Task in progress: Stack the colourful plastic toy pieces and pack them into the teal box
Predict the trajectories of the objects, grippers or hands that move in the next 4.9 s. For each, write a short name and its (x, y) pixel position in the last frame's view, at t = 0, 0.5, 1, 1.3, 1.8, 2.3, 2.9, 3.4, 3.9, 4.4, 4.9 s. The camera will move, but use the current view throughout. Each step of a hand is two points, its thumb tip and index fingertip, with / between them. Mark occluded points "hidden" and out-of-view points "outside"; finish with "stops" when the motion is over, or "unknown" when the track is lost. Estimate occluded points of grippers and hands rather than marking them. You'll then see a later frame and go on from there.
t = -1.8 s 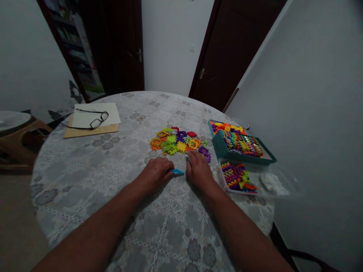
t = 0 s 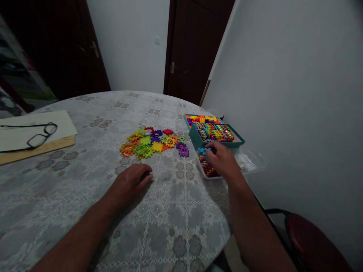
light blue triangular toy piece: (202, 151) (203, 163) stops
bunch of lime green toy pieces: (144, 148) (144, 148) (144, 148) (144, 148) (144, 148) (151, 153) (158, 156) (161, 163) (155, 162) (160, 172) (160, 179)
bunch of orange and yellow toy pieces: (129, 147) (129, 147) (129, 147) (129, 147) hidden hidden (148, 162) (150, 172) (148, 162) stops
left hand: (151, 176)/(150, 174) (149, 173)/(149, 173) (132, 165)/(135, 157) (133, 161)/(131, 147) (146, 141)/(139, 132) (150, 150)/(144, 143) (149, 171)/(151, 155) (147, 165)/(149, 158) (140, 161)/(141, 147) (153, 179)/(152, 179) (160, 190)/(158, 183)
right hand: (207, 150)/(204, 149) (205, 151)/(203, 154) (146, 186)/(143, 180) (146, 185)/(142, 182) (152, 175)/(147, 168) (154, 171)/(153, 158) (166, 164)/(165, 157) (172, 168)/(166, 163) (167, 171)/(161, 170) (171, 174)/(169, 176) (166, 180)/(164, 177)

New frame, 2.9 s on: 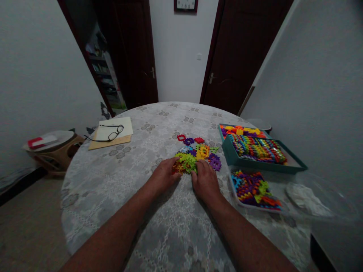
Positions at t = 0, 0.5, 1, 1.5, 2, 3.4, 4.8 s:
bunch of lime green toy pieces: (187, 162) (189, 170) (184, 168) (187, 178) (186, 186) stops
bunch of orange and yellow toy pieces: (178, 166) (179, 176) (178, 165) stops
left hand: (178, 174)/(181, 160) (177, 168)/(180, 162) (172, 163)/(174, 151) (180, 183)/(179, 183) (185, 197)/(184, 189) (179, 191)/(181, 188) (180, 190)/(186, 182)
right hand: (194, 171)/(194, 165) (200, 177)/(194, 171) (194, 179)/(189, 176) (198, 184)/(195, 185) (192, 188)/(190, 185) (204, 176)/(205, 180) (202, 178)/(199, 179)

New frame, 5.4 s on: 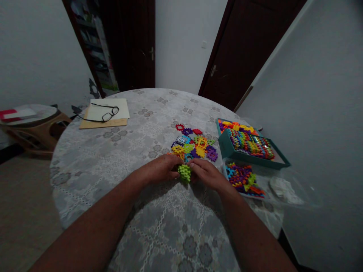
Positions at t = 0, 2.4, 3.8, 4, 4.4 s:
bunch of lime green toy pieces: (185, 172) (184, 167) (268, 155) (267, 151) hidden
left hand: (176, 175)/(183, 173) (181, 171)/(185, 168) (169, 148)/(168, 147) (169, 148)/(168, 147) (165, 160)/(170, 151)
right hand: (190, 164)/(188, 173) (182, 174)/(185, 166) (270, 160)/(265, 151) (272, 159)/(267, 153) (242, 170)/(235, 162)

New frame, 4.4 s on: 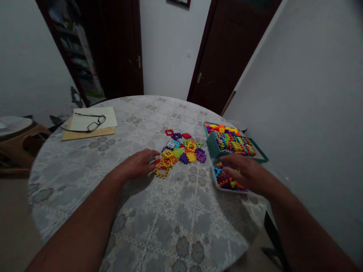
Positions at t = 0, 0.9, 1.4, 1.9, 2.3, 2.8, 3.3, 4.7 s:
bunch of orange and yellow toy pieces: (164, 163) (173, 161) (175, 162) (176, 162) (175, 165) (173, 166) (174, 169) (170, 168)
left hand: (156, 166)/(161, 156) (170, 171)/(174, 163) (169, 169)/(174, 154) (169, 168)/(179, 156) (173, 171)/(180, 159) (167, 167)/(173, 164) (168, 174)/(170, 171) (168, 173)/(174, 168)
right hand: (227, 169)/(221, 162) (181, 165)/(178, 164) (182, 161)/(180, 163) (177, 161)/(177, 163) (177, 161)/(175, 162) (174, 175)/(170, 165) (183, 165)/(180, 163) (176, 173)/(171, 163)

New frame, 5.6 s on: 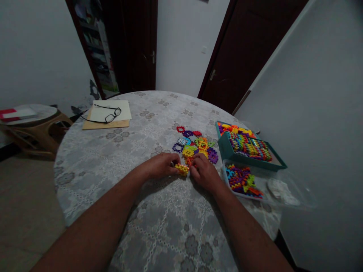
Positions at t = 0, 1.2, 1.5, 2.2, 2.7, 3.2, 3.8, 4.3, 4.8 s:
bunch of orange and yellow toy pieces: (183, 168) (182, 169) (183, 166) (253, 144) (279, 155) (278, 155) (279, 161) stops
left hand: (178, 173)/(179, 169) (177, 172)/(183, 163) (178, 172)/(179, 169) (182, 171)/(180, 167) (180, 169)/(180, 166) (181, 170)/(180, 166) (181, 170)/(180, 166) (175, 157)/(176, 154) (171, 160)/(177, 153)
right hand: (193, 166)/(191, 166) (188, 165)/(182, 168) (181, 172)/(179, 167) (248, 151)/(247, 148) (273, 160)/(270, 156) (275, 161)/(268, 155) (289, 164)/(283, 159) (204, 174)/(201, 164) (182, 161)/(183, 155)

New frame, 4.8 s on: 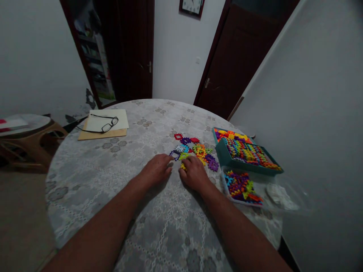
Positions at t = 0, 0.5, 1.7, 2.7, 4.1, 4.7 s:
bunch of yellow toy pieces: (184, 162) (192, 171) (184, 172) (178, 171) stops
dark purple square toy piece: (196, 161) (196, 161) (196, 161) (196, 161) (185, 166) hidden
left hand: (170, 169)/(175, 161) (174, 170)/(178, 164) (175, 175)/(175, 174) (172, 171)/(175, 169) (174, 173)/(175, 171) (175, 173)/(175, 172)
right hand: (180, 169)/(181, 163) (195, 156)/(189, 157) (200, 174)/(193, 166) (185, 173)/(177, 166) (190, 165)/(186, 163) (199, 165)/(197, 157)

